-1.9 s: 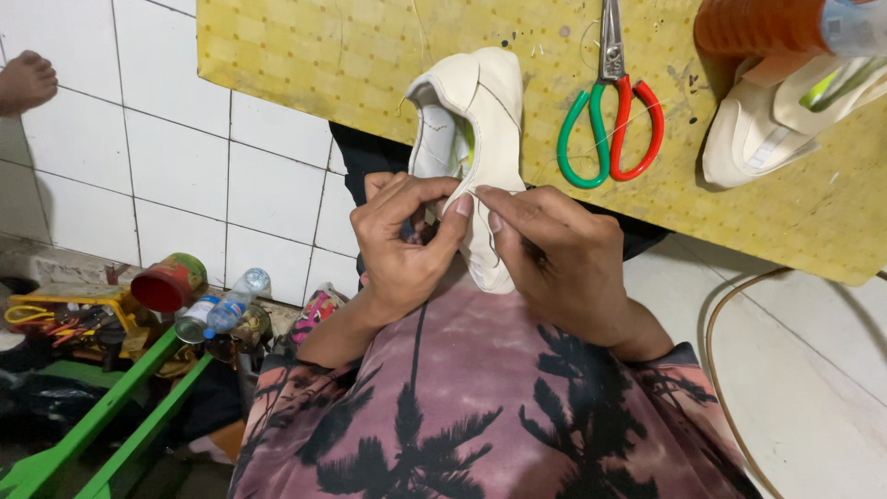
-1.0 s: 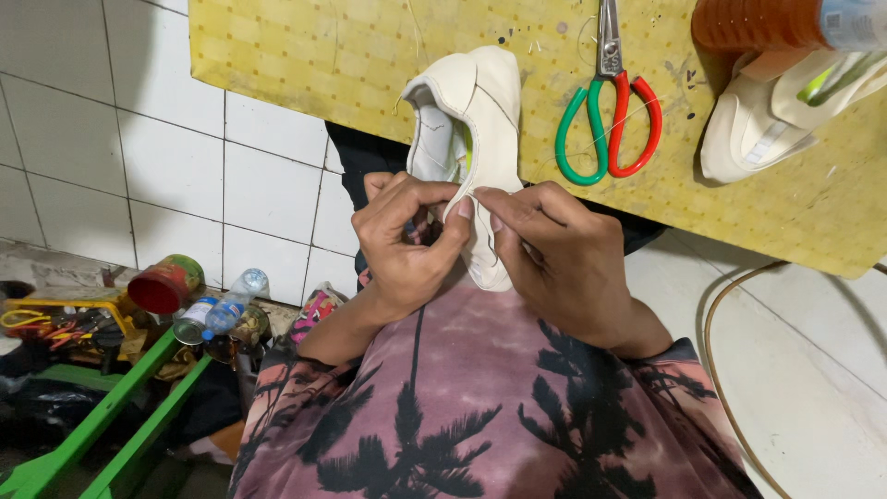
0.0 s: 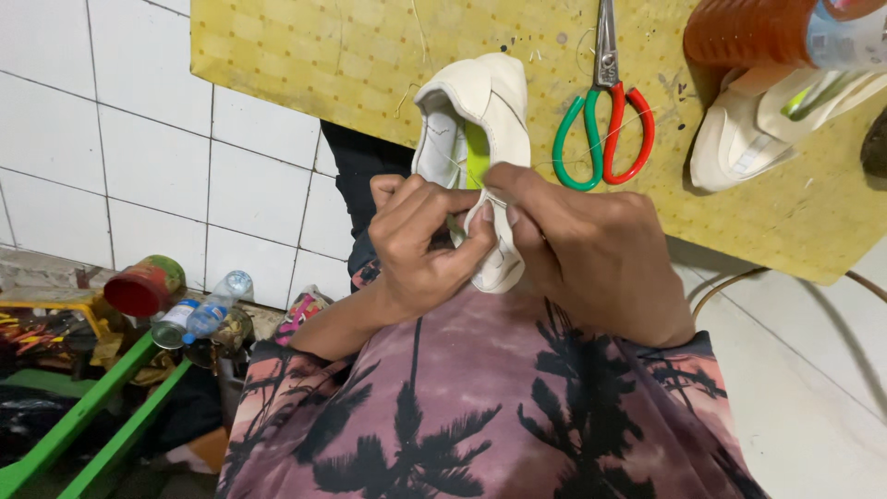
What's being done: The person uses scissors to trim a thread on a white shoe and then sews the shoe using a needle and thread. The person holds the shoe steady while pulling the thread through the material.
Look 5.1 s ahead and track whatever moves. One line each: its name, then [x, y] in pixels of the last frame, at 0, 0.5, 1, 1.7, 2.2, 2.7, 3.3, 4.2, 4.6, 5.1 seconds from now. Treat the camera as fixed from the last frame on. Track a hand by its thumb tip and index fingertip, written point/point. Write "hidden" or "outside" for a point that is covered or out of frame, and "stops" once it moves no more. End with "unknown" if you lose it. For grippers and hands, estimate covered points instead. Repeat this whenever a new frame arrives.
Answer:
white shoe with lime insole: [484, 161] [481, 160] [479, 162] [493, 172] [494, 170] [497, 172] [497, 168] stops
needle with pale thread: [489, 195] [489, 197] [498, 198] [515, 189] [513, 190] [527, 216] [517, 238] [493, 180] [487, 216] [475, 211]
left hand: [483, 209]/[477, 221] [487, 206]/[478, 225] [502, 213]/[492, 222] [496, 211]/[491, 206] [495, 206]/[501, 200] [490, 191]/[486, 178] [470, 190]/[504, 185] [405, 208]/[403, 223] [420, 187]/[433, 200] [472, 200]/[479, 196]
right hand: [525, 212]/[492, 189] [512, 206]/[486, 201] [507, 208]/[497, 197] [526, 205]/[524, 201] [522, 207]/[523, 209] [538, 218]/[535, 229] [527, 252]/[526, 202] [552, 201]/[559, 168] [494, 231]/[490, 227] [493, 229]/[481, 221]

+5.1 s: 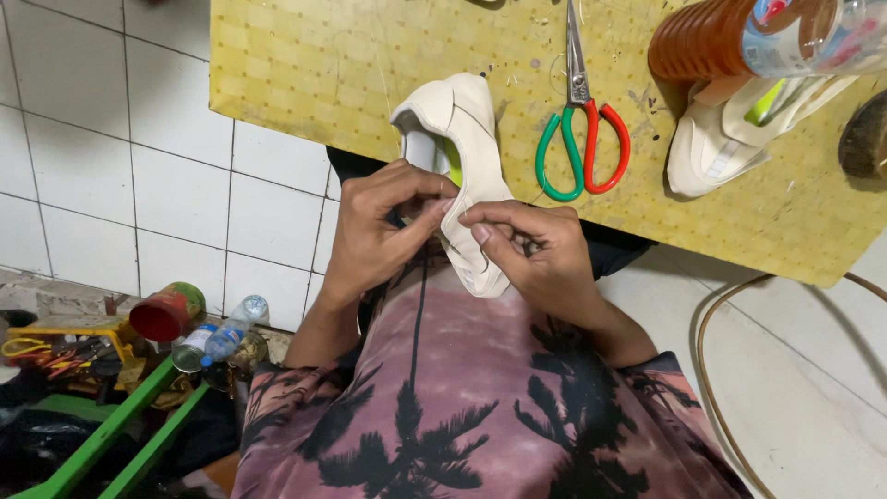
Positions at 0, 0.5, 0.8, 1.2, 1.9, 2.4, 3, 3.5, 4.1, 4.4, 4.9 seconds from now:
white shoe with lime insole: [471, 177] [471, 177] [471, 176] [468, 177] [460, 172] [459, 173] [462, 173] [457, 176] stops
needle with pale thread: [459, 218] [457, 214] [457, 213] [538, 190] [454, 203] [453, 203] [454, 203] [456, 206] [446, 205] stops
left hand: [455, 207]/[462, 204] [448, 211]/[454, 206] [448, 209]/[455, 201] [467, 223]/[449, 209] [448, 209]/[443, 214] [447, 210]/[444, 215] [450, 213]/[447, 217] [454, 217]/[451, 218] [443, 211]/[438, 215] stops
right hand: [477, 234]/[465, 227] [472, 226]/[456, 221] [473, 226]/[459, 218] [555, 206]/[537, 166] [477, 226]/[456, 218] [477, 224]/[452, 213] [482, 221]/[455, 215] [493, 222]/[462, 228] [479, 217]/[446, 224] stops

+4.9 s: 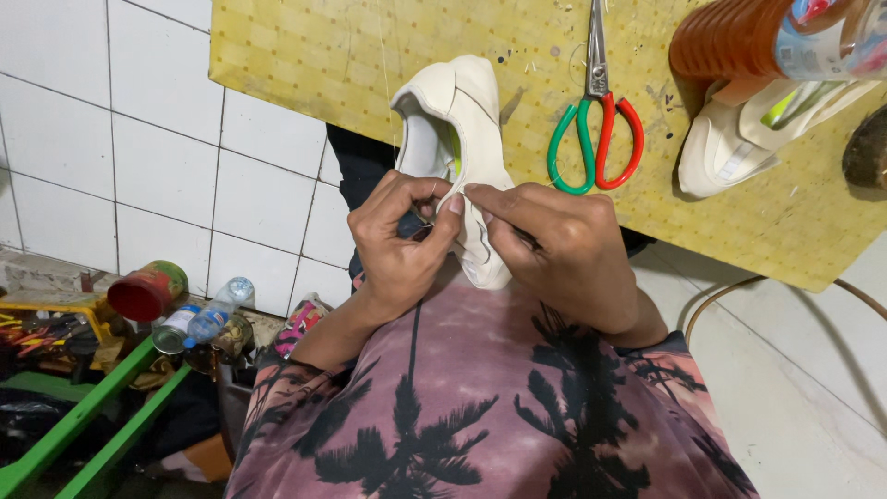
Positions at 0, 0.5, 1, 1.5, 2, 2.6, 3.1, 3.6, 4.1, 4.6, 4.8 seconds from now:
white shoe with lime insole: [471, 161] [471, 162] [469, 152] [471, 159] [474, 162] [481, 168] [479, 170] [481, 170] [484, 163] [489, 165] [491, 166]
needle with pale thread: [464, 191] [465, 193] [479, 199] [481, 196] [483, 198] [494, 191] [496, 189] [499, 188] [509, 181] [511, 237] [515, 229]
left hand: [460, 200]/[454, 203] [460, 201]/[456, 205] [470, 207]/[460, 211] [474, 211]/[466, 219] [473, 212]/[467, 223] [467, 203]/[459, 201] [484, 197]/[490, 195] [484, 197]/[493, 195] [491, 187]/[500, 187] [476, 194]/[458, 217] [471, 185]/[454, 217]
right hand: [498, 205]/[467, 208] [503, 211]/[470, 215] [507, 201]/[463, 173] [505, 201]/[472, 192] [493, 207]/[482, 195] [510, 205]/[506, 202] [509, 203]/[505, 201] [518, 199]/[510, 197] [529, 200]/[517, 205] [525, 246]/[522, 222] [524, 253]/[523, 196]

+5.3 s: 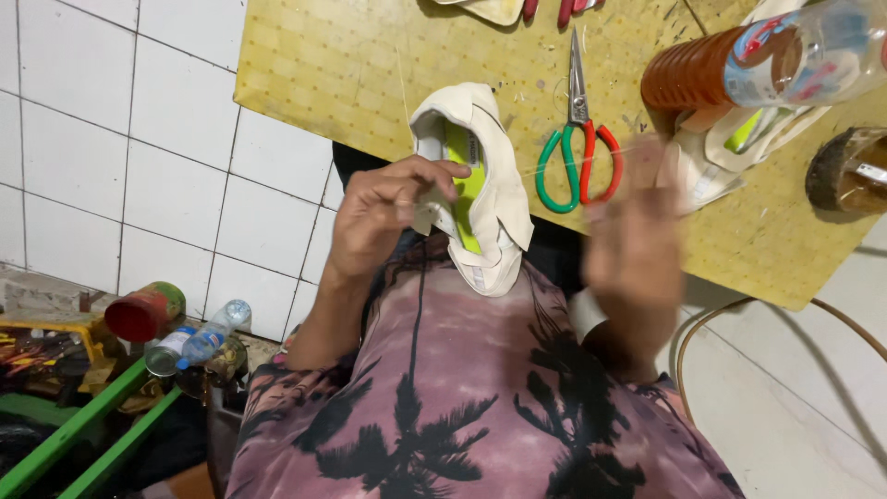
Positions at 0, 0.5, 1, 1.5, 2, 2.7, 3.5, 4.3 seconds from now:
needle with pale thread: [554, 165] [500, 187] [470, 204] [466, 203] [466, 202] [527, 191] [467, 195] [466, 195]
left hand: [412, 218]/[399, 235] [446, 198]/[457, 201] [464, 201]/[468, 194] [462, 202]/[463, 201] [462, 191]/[460, 186] [465, 205]/[459, 196] [461, 203]/[458, 204] [460, 204]/[460, 204]
right hand: [599, 212]/[595, 175] [510, 198]/[508, 191] [483, 222]/[476, 217] [477, 214]/[469, 210] [477, 213]/[469, 210] [537, 195]/[532, 168] [488, 216]/[469, 206] [487, 215]/[470, 210]

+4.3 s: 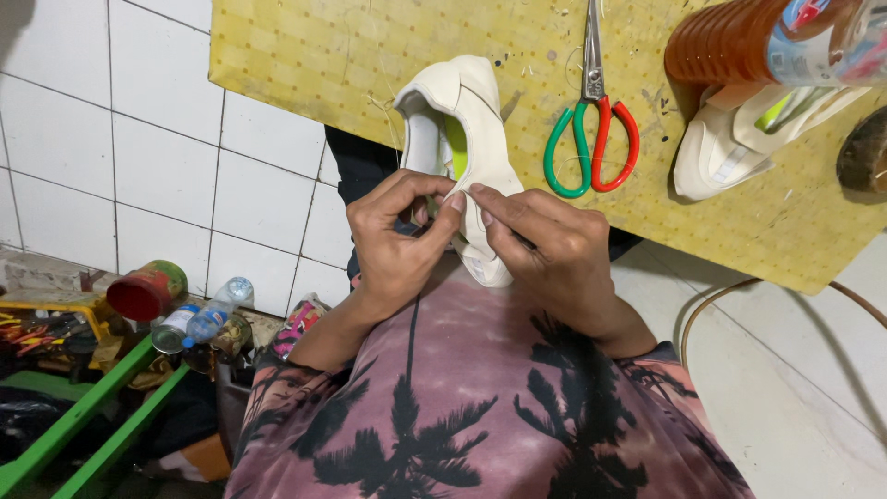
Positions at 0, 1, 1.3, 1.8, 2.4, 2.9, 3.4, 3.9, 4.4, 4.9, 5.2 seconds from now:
white shoe with lime insole: [474, 161] [471, 160] [470, 159] [473, 163] [477, 165] [476, 184] [485, 179] [495, 176] stops
needle with pale thread: [468, 190] [473, 195] [476, 193] [481, 193] [486, 193] [489, 192] [502, 188] [532, 213] [501, 257] [554, 166] [571, 174]
left hand: [462, 199]/[462, 199] [469, 200]/[466, 208] [472, 202]/[466, 215] [478, 212]/[477, 209] [458, 196]/[470, 182] [457, 205]/[461, 205] [492, 196]/[498, 186] [490, 193]/[495, 189] [469, 192]/[499, 193] [444, 190]/[460, 219] [416, 191]/[418, 221]
right hand: [492, 211]/[473, 206] [504, 200]/[457, 170] [497, 205]/[473, 187] [494, 203]/[483, 189] [496, 207]/[477, 185] [511, 209]/[504, 201] [516, 204]/[509, 199] [545, 220]/[534, 225] [507, 275]/[514, 205] [557, 225]/[565, 167] [619, 171]/[612, 155]

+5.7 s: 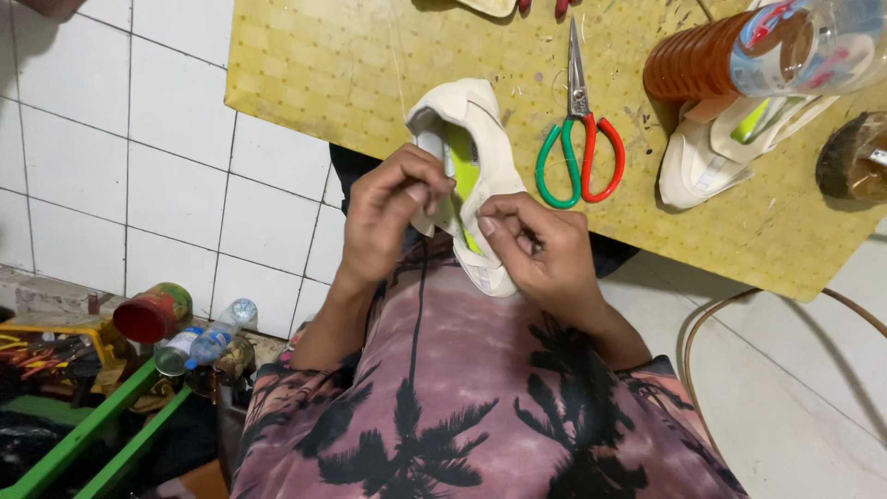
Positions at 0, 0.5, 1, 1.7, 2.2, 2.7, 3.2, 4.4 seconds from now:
needle with pale thread: [477, 213] [473, 207] [469, 206] [471, 203] [494, 208] [467, 202] [464, 201] [472, 207]
left hand: [422, 194]/[444, 200] [467, 200]/[472, 195] [461, 203]/[466, 197] [469, 210]/[458, 203] [461, 205]/[459, 204] [458, 208]/[457, 205] [457, 209]/[455, 208] [471, 217]/[467, 220]
right hand: [487, 229]/[481, 222] [487, 219]/[475, 215] [483, 216]/[470, 211] [485, 217]/[471, 212] [519, 228]/[488, 203] [482, 223]/[465, 214] [483, 217]/[465, 212] [497, 221]/[474, 221]

